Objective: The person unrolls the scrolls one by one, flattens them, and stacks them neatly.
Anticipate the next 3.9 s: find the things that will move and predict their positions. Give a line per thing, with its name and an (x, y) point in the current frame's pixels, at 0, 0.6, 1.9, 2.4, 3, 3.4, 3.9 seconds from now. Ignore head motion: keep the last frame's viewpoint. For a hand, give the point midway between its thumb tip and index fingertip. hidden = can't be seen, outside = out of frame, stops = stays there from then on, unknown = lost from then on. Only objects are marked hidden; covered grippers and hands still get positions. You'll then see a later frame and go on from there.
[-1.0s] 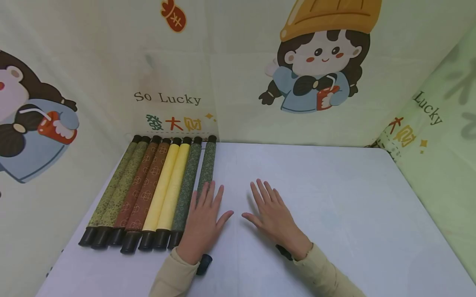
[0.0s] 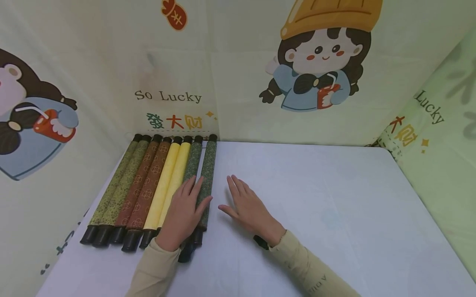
dark green patterned scroll: (198, 188) (198, 188) (197, 187) (197, 187) (197, 187) (203, 186) (210, 186)
left hand: (205, 189) (195, 184) (189, 186) (188, 188) (190, 187) (192, 186) (200, 186)
right hand: (223, 194) (208, 192) (198, 191) (199, 190) (200, 189) (204, 188) (212, 188)

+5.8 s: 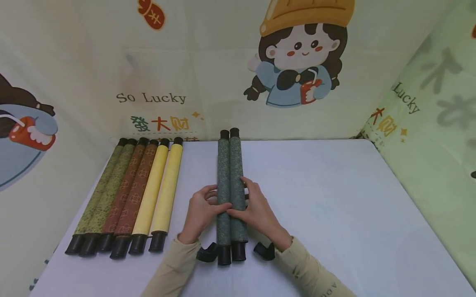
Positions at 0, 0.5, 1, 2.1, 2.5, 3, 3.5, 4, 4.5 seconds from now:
dark green patterned scroll: (231, 191) (234, 191) (235, 191) (238, 189) (237, 189) (238, 188) (240, 187) stops
right hand: (233, 194) (242, 195) (247, 193) (258, 188) (256, 189) (257, 187) (259, 187) (266, 186) (269, 185)

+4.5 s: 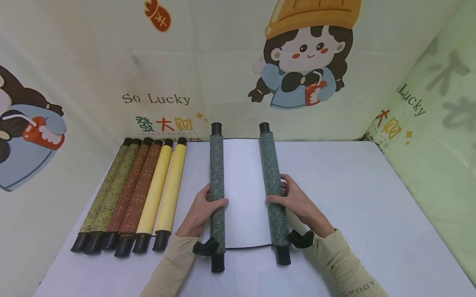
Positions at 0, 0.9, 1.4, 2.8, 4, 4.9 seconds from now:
dark green patterned scroll: (245, 191) (249, 191) (250, 191) (251, 193) (253, 194) (255, 195)
left hand: (222, 192) (216, 191) (214, 192) (205, 193) (197, 193) (194, 191)
right hand: (273, 186) (279, 185) (286, 183) (293, 180) (308, 180) (317, 178)

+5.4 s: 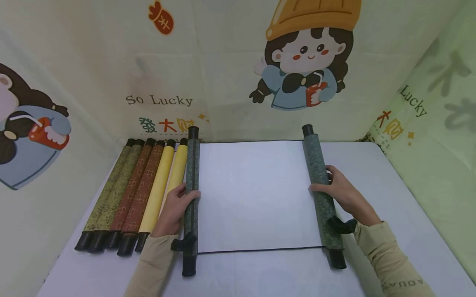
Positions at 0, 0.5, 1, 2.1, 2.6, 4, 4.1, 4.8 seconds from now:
dark green patterned scroll: (257, 195) (261, 196) (263, 196) (266, 197) (268, 196) (273, 197) (275, 197) (278, 198)
right hand: (319, 175) (328, 174) (333, 173) (340, 171) (344, 169) (353, 167) (355, 167) (363, 164)

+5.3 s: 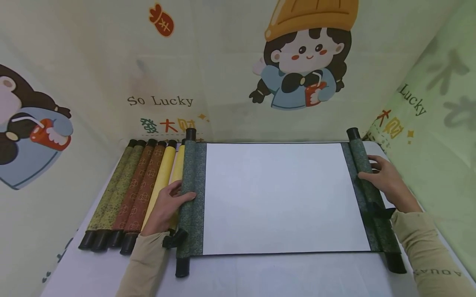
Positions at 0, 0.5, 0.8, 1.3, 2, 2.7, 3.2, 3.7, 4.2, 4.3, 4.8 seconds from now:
dark green patterned scroll: (280, 196) (281, 194) (286, 194) (296, 190) (311, 186) (320, 186) (324, 186) stops
left hand: (186, 188) (188, 186) (192, 185) (206, 182) (227, 176) (240, 175) (246, 175) (246, 175) (247, 176) (247, 176) (244, 172)
right hand: (367, 163) (368, 161) (373, 160) (382, 155) (392, 155) (392, 159) (396, 160) (397, 162) (396, 163) (396, 163) (390, 157)

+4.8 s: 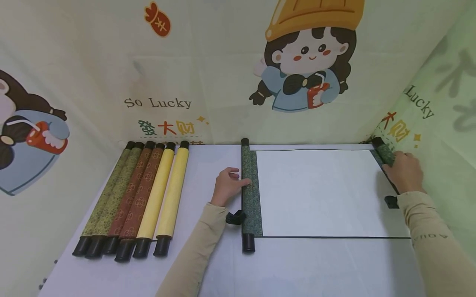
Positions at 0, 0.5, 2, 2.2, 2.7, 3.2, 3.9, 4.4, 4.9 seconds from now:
left hand: (243, 176) (234, 176) (208, 184) (204, 185) (189, 182) (172, 180) (157, 182) stops
right hand: (395, 161) (371, 158) (303, 162) (294, 165) (267, 169) (244, 170) (209, 178) (185, 184) (177, 188)

